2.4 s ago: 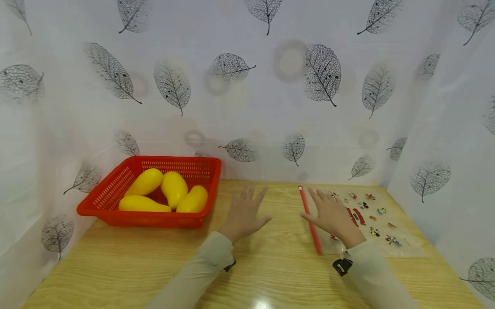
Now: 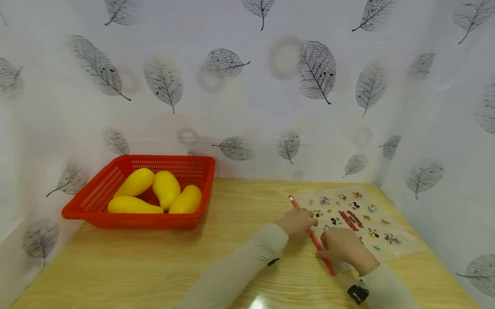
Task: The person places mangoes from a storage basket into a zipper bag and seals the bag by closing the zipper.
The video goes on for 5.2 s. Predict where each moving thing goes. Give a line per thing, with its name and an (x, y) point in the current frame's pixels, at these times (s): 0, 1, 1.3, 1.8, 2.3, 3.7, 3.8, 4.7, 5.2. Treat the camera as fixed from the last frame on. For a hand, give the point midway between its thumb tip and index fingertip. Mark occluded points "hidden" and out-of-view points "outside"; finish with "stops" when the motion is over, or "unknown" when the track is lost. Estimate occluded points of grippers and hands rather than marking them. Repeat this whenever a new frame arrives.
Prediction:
clear zipper bag with red zip and cartoon print: (355, 225) (348, 225) (348, 225) (347, 223) (342, 217) (333, 212) (333, 212) (329, 212) (326, 216)
left hand: (313, 230) (307, 237) (308, 238) (309, 235) (305, 224) (315, 194) (316, 194) (315, 224) (306, 229)
right hand: (322, 255) (323, 252) (328, 254) (335, 246) (336, 237) (343, 207) (345, 206) (340, 205) (328, 207)

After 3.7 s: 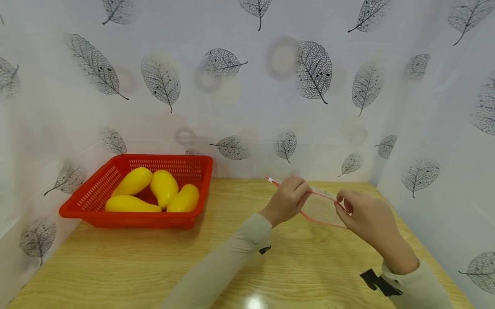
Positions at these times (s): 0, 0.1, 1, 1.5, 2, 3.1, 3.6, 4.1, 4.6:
clear zipper bag with red zip and cartoon print: (329, 210) (329, 211) (325, 210) (322, 215) (322, 224) (325, 239) (324, 241) (324, 242) (317, 226)
left hand: (312, 193) (312, 193) (312, 223) (302, 228) (297, 229) (279, 234) (276, 235) (272, 208) (269, 198)
right hand: (339, 206) (340, 204) (336, 204) (324, 205) (312, 225) (311, 235) (310, 240) (307, 240) (306, 248)

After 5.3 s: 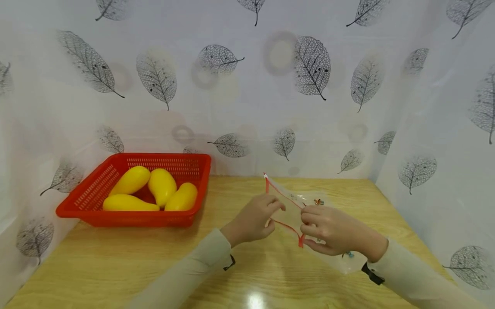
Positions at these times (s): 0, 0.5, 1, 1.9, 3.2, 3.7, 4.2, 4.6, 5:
clear zipper bag with red zip and cartoon print: (316, 226) (311, 225) (313, 231) (317, 236) (310, 230) (314, 228) stops
left hand: (277, 214) (279, 237) (270, 239) (275, 242) (278, 243) (273, 233) (257, 215) (237, 200) (220, 187)
right hand: (304, 238) (307, 230) (303, 229) (302, 230) (306, 224) (307, 222) stops

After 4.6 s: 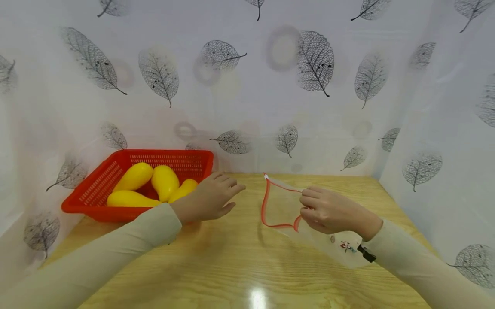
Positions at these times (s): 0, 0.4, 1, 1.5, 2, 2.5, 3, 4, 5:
left hand: (239, 197) (222, 184) (206, 168) (193, 163) (183, 167) (181, 168) (182, 173) (190, 185) (194, 184)

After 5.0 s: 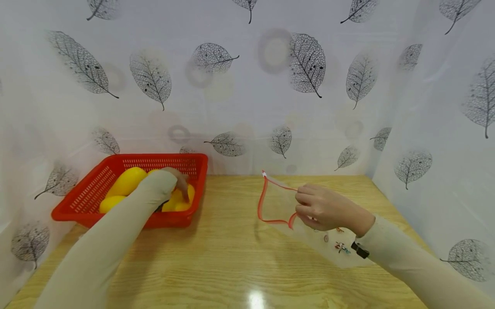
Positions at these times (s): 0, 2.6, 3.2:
left hand: (189, 187) (183, 195) (188, 191)

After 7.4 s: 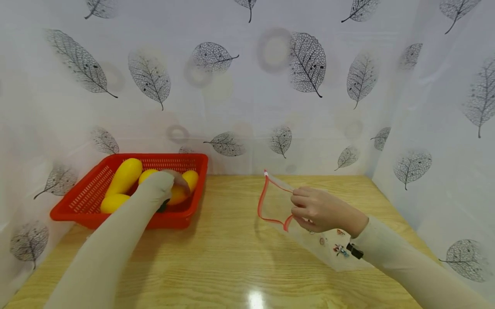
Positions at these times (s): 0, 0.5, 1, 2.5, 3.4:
yellow mango: hidden (181, 183) (182, 184) (179, 177) (179, 172)

